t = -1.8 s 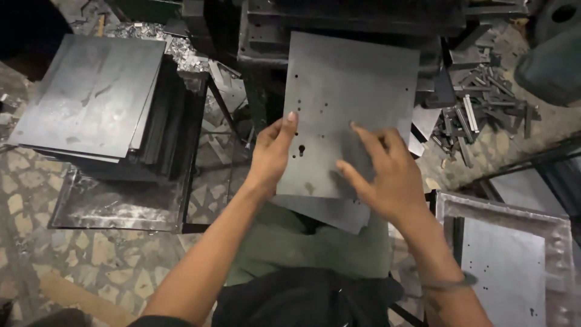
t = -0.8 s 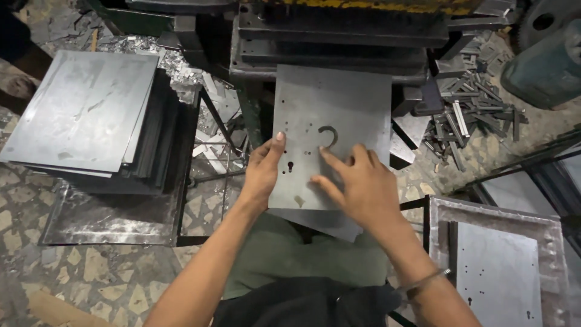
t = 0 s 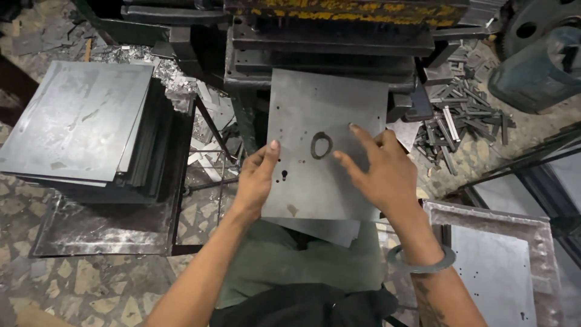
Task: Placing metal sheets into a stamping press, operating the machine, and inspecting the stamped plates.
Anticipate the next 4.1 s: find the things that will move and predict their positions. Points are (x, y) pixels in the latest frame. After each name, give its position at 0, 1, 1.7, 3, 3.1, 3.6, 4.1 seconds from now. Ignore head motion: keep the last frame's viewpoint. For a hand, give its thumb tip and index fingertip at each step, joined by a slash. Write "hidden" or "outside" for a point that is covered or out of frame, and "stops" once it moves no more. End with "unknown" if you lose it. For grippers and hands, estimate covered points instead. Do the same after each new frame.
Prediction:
punched metal plate marked OK: (324, 145) (315, 140) (314, 142) (277, 157) (277, 161) (290, 179) (294, 177)
left hand: (274, 145)/(285, 158) (264, 141)/(278, 151) (261, 142)/(275, 153) (223, 159)/(237, 168) (223, 161)/(236, 172) (240, 176)/(251, 186) (248, 173)/(254, 187)
right hand: (337, 158)/(355, 128) (338, 168)/(350, 139) (334, 169)/(345, 140) (394, 193)/(403, 161) (395, 195)/(405, 164) (384, 195)/(401, 179) (371, 187)/(383, 163)

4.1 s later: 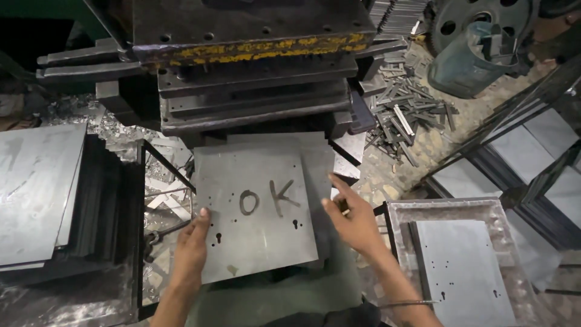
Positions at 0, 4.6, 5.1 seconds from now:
punched metal plate marked OK: (254, 207) hidden (269, 192)
small bunch of punched metal plates: (316, 182) (261, 171) (260, 266)
left hand: (205, 213)/(215, 226) (211, 176)/(220, 178) (218, 197)/(216, 194)

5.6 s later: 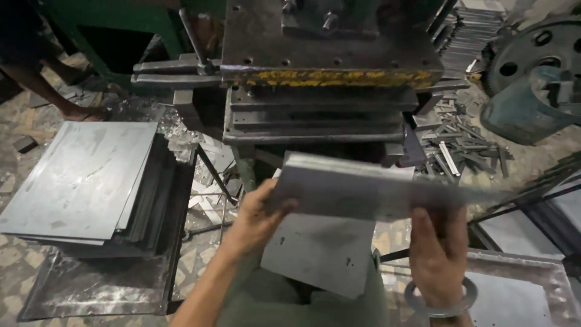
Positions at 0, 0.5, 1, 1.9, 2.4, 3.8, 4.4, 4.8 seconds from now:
punched metal plate marked OK: (368, 193) (354, 220) (350, 225) (330, 226) (326, 229) (320, 196) (312, 192) (322, 207)
left hand: (296, 206)/(294, 190) (302, 211)/(302, 203) (284, 217)/(298, 195) (292, 218)/(294, 207) (289, 221)/(290, 210) (267, 182)/(268, 186) (264, 174)/(272, 180) (268, 190)/(279, 193)
right hand: (418, 215)/(426, 192) (412, 228)/(420, 219) (410, 230)/(407, 216) (387, 222)/(382, 223) (383, 227)/(377, 227) (390, 193)/(366, 175) (362, 177)/(358, 181) (377, 195)/(370, 194)

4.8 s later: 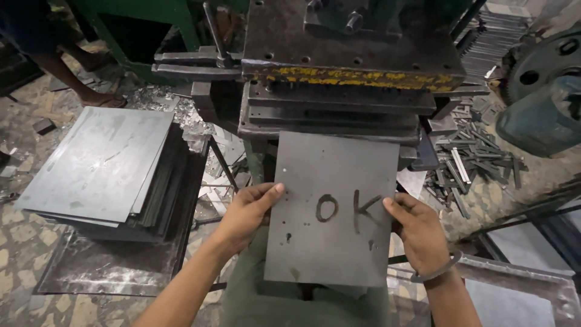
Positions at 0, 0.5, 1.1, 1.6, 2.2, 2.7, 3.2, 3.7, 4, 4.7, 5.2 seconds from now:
punched metal plate marked OK: (333, 209) (356, 226) (433, 317) hidden hidden hidden hidden hidden hidden hidden hidden
small bunch of punched metal plates: hidden (290, 209) (313, 218) (316, 208) (323, 210) (329, 218) (335, 216) (331, 220) (329, 215) (328, 219) (329, 228)
left hand: (280, 188)/(291, 192) (286, 196)/(283, 204) (280, 194)/(276, 192) (273, 207)/(272, 203) (282, 209)/(277, 202) (285, 212)/(276, 202) (282, 204)/(282, 201) (287, 204)/(289, 208) (285, 200)/(284, 196) (300, 168)/(291, 161) (298, 180)/(289, 175)
right hand: (389, 201)/(381, 199) (430, 229)/(430, 222) (457, 316)/(459, 313) (397, 316)/(415, 307) (430, 291)/(429, 286) (384, 257)/(388, 245) (358, 233)/(379, 217) (370, 233)/(366, 232) (372, 231)/(378, 225) (370, 193)/(380, 188) (381, 214)/(394, 209)

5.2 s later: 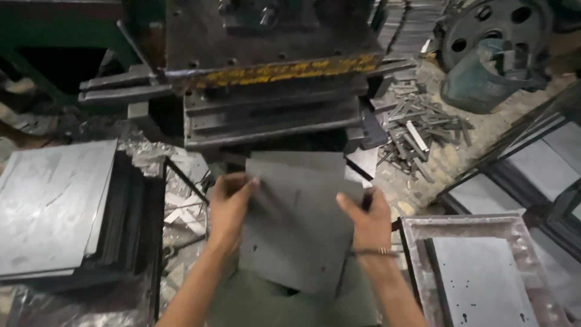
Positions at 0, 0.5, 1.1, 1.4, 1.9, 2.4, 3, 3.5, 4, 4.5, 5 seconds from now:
small bunch of punched metal plates: (295, 223) (310, 243) (299, 228) (300, 207) (311, 222) (436, 268) (450, 278) (428, 279) (427, 273) (433, 275) (437, 280)
left hand: (254, 183)/(246, 180) (276, 220)/(271, 211) (274, 226)/(260, 193) (259, 209)/(254, 199) (278, 234)/(273, 219) (398, 275)/(395, 260) (422, 292)/(404, 282) (409, 269)/(389, 254) (412, 231)/(392, 220) (426, 275)/(422, 271) (424, 325)/(423, 323)
right hand: (341, 197)/(353, 189) (342, 252)/(349, 241) (339, 210)/(374, 176) (344, 219)/(344, 206) (358, 237)/(353, 234) (496, 259)/(497, 270) (493, 280)/(512, 290) (463, 269)/(482, 278) (464, 248)/(475, 252) (462, 248)/(472, 244) (487, 304)/(486, 310)

